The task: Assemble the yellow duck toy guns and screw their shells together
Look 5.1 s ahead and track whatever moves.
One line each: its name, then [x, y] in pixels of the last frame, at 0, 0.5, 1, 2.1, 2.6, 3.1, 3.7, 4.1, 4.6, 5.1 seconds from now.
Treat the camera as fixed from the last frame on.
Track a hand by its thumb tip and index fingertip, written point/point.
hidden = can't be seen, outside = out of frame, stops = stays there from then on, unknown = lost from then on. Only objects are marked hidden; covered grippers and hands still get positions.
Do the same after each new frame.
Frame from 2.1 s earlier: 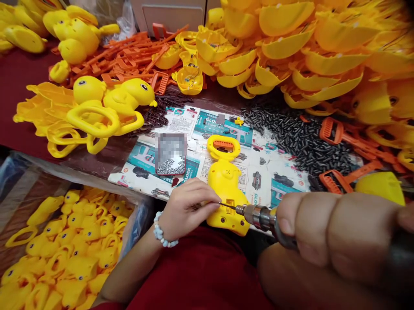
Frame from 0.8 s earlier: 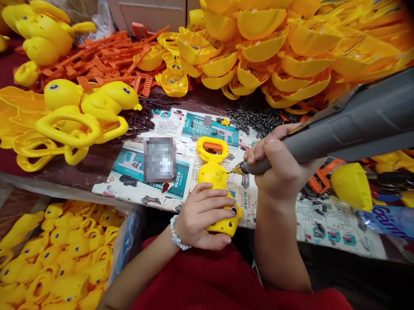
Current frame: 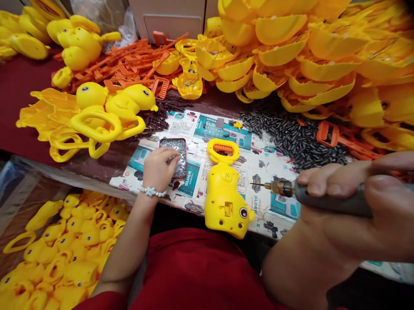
gray electric screwdriver: [349, 198] [328, 214] [311, 208] [262, 149] [279, 174] [299, 203] [299, 77] [284, 59] [282, 78] [278, 88]
left hand: [180, 156]/[182, 158] [220, 193]/[221, 197] [223, 194]/[222, 189] [251, 248]/[249, 233] [182, 155]/[182, 156] [208, 188]/[211, 190] [247, 242]/[241, 204] [254, 244]/[252, 222] [249, 232]/[252, 219] [247, 229]/[250, 220]
right hand: [356, 189]/[390, 166] [343, 213]/[359, 191] [317, 195]/[341, 177] [232, 148]/[246, 148] unknown

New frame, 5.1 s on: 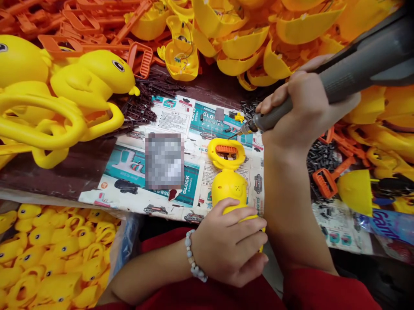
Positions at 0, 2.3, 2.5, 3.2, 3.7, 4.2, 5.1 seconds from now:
gray electric screwdriver: [340, 77] [400, 113] [366, 79] [329, 69] [337, 71] outside hidden
yellow duck toy gun with orange trigger: [230, 195] [239, 205] [233, 196] [230, 195] [231, 196] [246, 220] [246, 220]
left hand: [269, 255]/[267, 240] [252, 214]/[238, 174] [291, 293]/[268, 239] [278, 263]/[266, 245] [275, 263]/[265, 247] [174, 162]/[176, 155] [211, 187]/[214, 187]
right hand: [295, 82]/[312, 67] [366, 80]/[380, 68] [306, 82]/[331, 66] [274, 84]/[303, 71] [267, 91]/[286, 90] outside unknown

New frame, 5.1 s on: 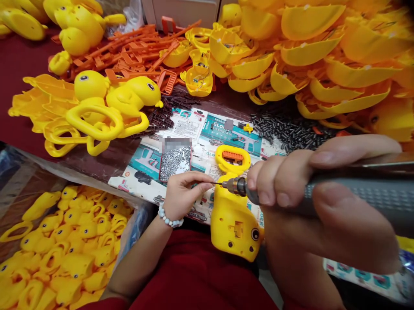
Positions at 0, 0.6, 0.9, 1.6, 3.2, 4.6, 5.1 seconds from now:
gray electric screwdriver: hidden [364, 156] [330, 101] [309, 143] hidden [318, 135] [303, 127]
left hand: [211, 183]/[214, 183] [231, 211]/[229, 180] [267, 274]/[264, 245] [216, 182]/[218, 172] [225, 191]/[216, 195] unknown

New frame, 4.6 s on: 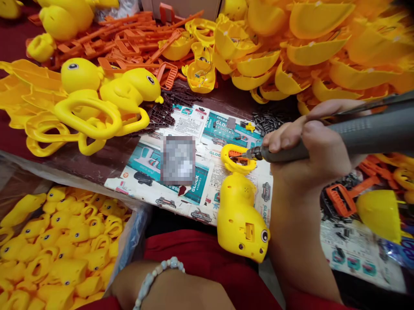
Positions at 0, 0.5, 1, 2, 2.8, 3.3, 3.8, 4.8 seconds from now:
gray electric screwdriver: [353, 138] [339, 129] [323, 121] outside outside outside outside outside
yellow duck toy gun with orange trigger: [239, 207] [239, 207] [236, 200] [241, 201] [250, 206] stops
right hand: [307, 126]/[325, 118] [293, 121]/[308, 112] [266, 121]/[281, 115] [377, 170]/outside unknown

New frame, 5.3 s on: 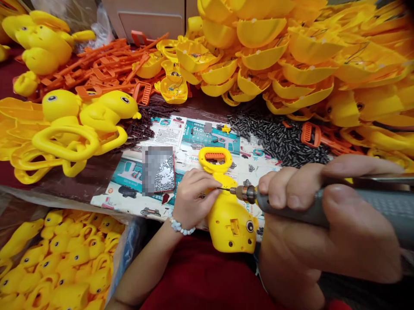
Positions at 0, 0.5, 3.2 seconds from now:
gray electric screwdriver: [340, 205] [342, 94] [316, 173]
left hand: [222, 187]/[222, 185] [275, 267]/[265, 229] outside
right hand: [309, 182]/[336, 172] [273, 110]/[284, 110] [168, 241]/[165, 219]

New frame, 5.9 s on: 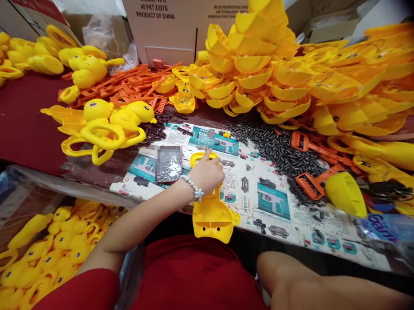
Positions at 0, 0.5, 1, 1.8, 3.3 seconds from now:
yellow duck half shell with loop handle: [211, 203] [212, 186] [203, 186] [210, 197] [212, 195]
left hand: [218, 175]/[216, 180] [188, 189]/[194, 168] [224, 212]/[222, 193] [233, 220]/[224, 197] [233, 220]/[225, 196]

